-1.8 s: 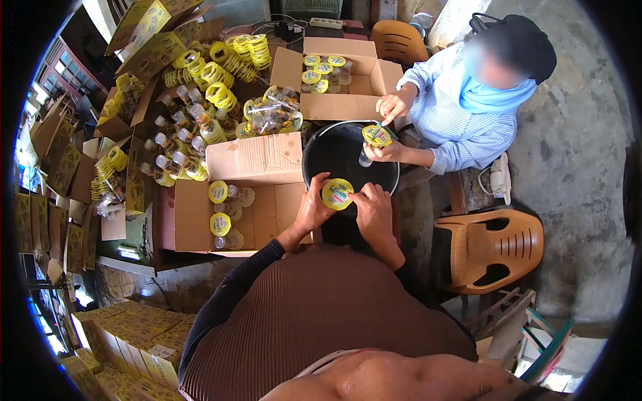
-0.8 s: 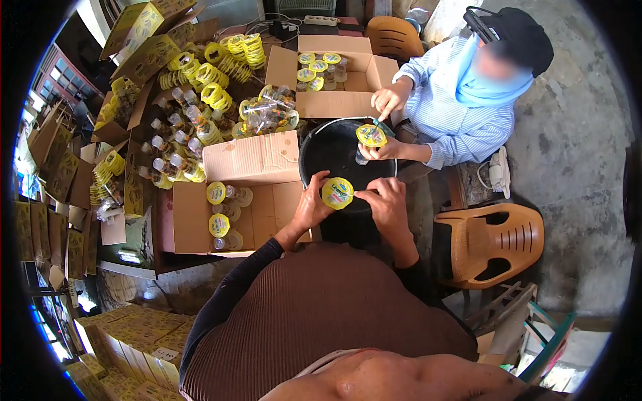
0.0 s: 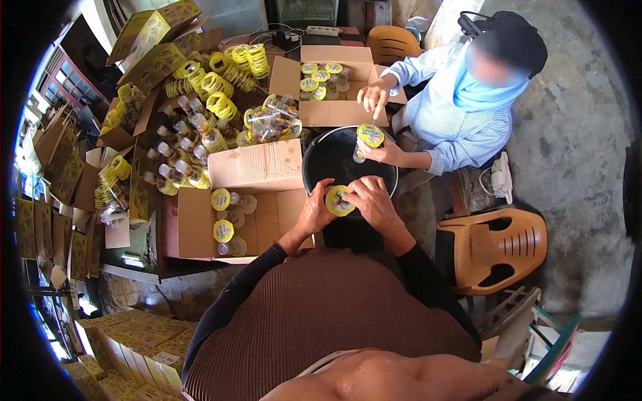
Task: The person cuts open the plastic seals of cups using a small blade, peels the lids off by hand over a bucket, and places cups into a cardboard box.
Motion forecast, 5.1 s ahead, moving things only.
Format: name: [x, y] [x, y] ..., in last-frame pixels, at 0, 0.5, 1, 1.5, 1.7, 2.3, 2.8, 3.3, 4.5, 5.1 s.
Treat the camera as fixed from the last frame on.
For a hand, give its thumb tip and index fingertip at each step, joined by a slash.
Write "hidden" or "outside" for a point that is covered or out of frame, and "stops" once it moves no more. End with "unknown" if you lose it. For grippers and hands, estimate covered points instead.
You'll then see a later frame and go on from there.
clear plastic cup with yellow seal: [339, 200] [340, 201] [338, 201] [339, 197] [341, 195] [341, 188] [348, 187] [351, 185] [344, 180] [340, 183]
small metal blade: [344, 196] [353, 194] [384, 204] hidden hidden hidden hidden hidden hidden hidden
left hand: [343, 209]/[331, 177] [343, 209]/[332, 177] [342, 209]/[330, 178] [344, 207]/[333, 175] [345, 206]/[334, 173] [346, 199]/[335, 169] [352, 193]/[347, 168] [356, 187]/[352, 167] [346, 191]/[338, 172] [346, 191]/[334, 177]
right hand: [350, 199]/[349, 197] [367, 193]/[362, 190] [398, 207]/[396, 202] [389, 229]/[390, 224] [378, 225]/[381, 221] [413, 200]/[416, 197] [359, 175]/[352, 174] [352, 182]/[351, 174] [355, 168]/[345, 162] [345, 176]/[341, 165]

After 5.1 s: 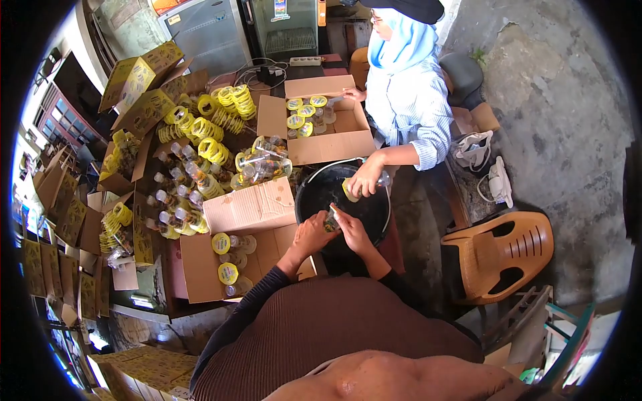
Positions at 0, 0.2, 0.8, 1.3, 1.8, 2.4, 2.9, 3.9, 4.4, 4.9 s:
clear plastic cup with yellow seal: [332, 221] [333, 221] [335, 225] [332, 224] [338, 227] [340, 226] [337, 227] [340, 226] [336, 235] [325, 231]
left hand: [339, 228]/[326, 216] [340, 229]/[326, 213] [332, 239]/[328, 211] [330, 236]/[325, 216] [343, 236]/[336, 218] [345, 233]/[337, 216] [341, 229]/[329, 217] [343, 231]/[330, 212] [331, 242]/[327, 225] [318, 246]/[317, 229]
right hand: [336, 214]/[331, 203] [340, 211]/[334, 204] [351, 208]/[338, 211] [343, 211]/[333, 213] [350, 208]/[344, 218] [357, 206]/[346, 210] [356, 209]/[346, 220] [361, 207]/[351, 216] [362, 209]/[354, 209] [356, 218]/[354, 218]

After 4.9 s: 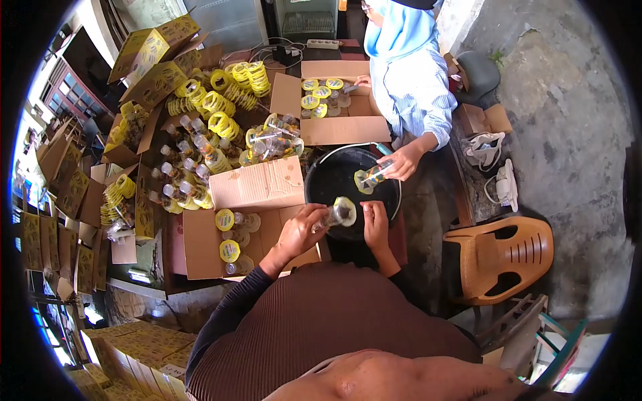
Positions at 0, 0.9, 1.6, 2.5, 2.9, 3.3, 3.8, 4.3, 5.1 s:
clear plastic cup with yellow seal: [336, 214] [328, 207] [287, 183] [270, 155] [259, 162] stops
clear plastic cup with yellow seal: [248, 222] [248, 222] [248, 222] [248, 222] [248, 222] [248, 222] [248, 222] [252, 221] [265, 227]
left hand: [326, 229]/[327, 211] [317, 223]/[312, 206] [282, 197]/[269, 186] [262, 158]/[255, 151] [257, 188]/[251, 182] [247, 179]/[238, 164] [237, 226]/[232, 213] [249, 217]/[250, 213] [262, 233]/[260, 226]
right hand: [367, 204]/[364, 203] [357, 207]/[357, 207] [353, 209]/[356, 212] [356, 210]/[359, 212] [358, 208]/[360, 211] [357, 208]/[360, 211] [358, 206]/[361, 209] [403, 240]/[406, 239] [383, 242]/[393, 238]

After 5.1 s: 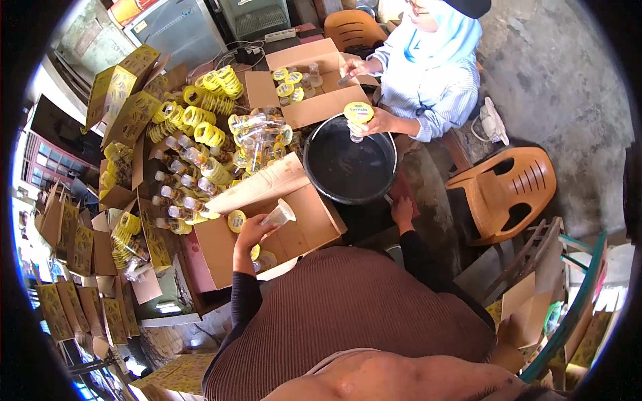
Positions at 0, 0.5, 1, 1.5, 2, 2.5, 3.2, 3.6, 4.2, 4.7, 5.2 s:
small metal blade: hidden hidden hidden [394, 170] [360, 162] [354, 167] [361, 163] [350, 162] [351, 171] [397, 171] [408, 203]
clear plastic cup with yellow seal: [277, 216] [292, 193] [336, 165] [347, 172] [346, 172] [346, 175] [343, 174] [342, 170] [344, 170] stops
left hand: [276, 222]/[272, 216] [301, 210]/[291, 182] [348, 179]/[343, 160] [358, 182]/[349, 164] [358, 181]/[349, 163] [355, 185]/[350, 166] [353, 183]/[345, 164] [350, 180]/[341, 160] stops
right hand: [391, 201]/[399, 194] [392, 198]/[398, 194] [405, 199]/[408, 195] [403, 175]/[402, 170] [370, 170]/[361, 161] [368, 172]/[356, 167] [376, 164]/[367, 160] [363, 172]/[354, 163] [364, 176]/[354, 171] [410, 175]/[403, 168] [410, 204]/[409, 200]

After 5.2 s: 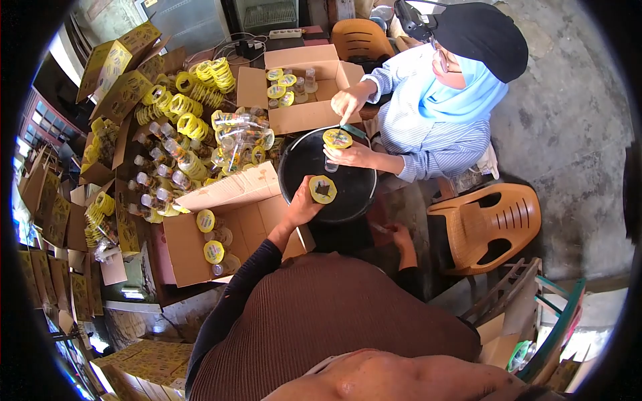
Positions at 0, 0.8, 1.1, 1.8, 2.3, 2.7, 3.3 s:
small metal blade: [382, 229] [368, 221] stops
clear plastic cup with yellow seal: [322, 189] [306, 181] [311, 184] [316, 185] [313, 184] [317, 186] [319, 199]
left hand: [325, 198]/[318, 176] [313, 193]/[300, 167] [321, 196]/[308, 171] [322, 194]/[311, 177] [322, 193]/[313, 177] [324, 194]/[316, 177] [322, 183]/[322, 184]
right hand: [385, 228]/[385, 224] [381, 195]/[384, 194] [345, 180]/[338, 180] [328, 172]/[318, 170] [320, 182]/[315, 171] [322, 187]/[320, 173] [335, 179]/[333, 175]

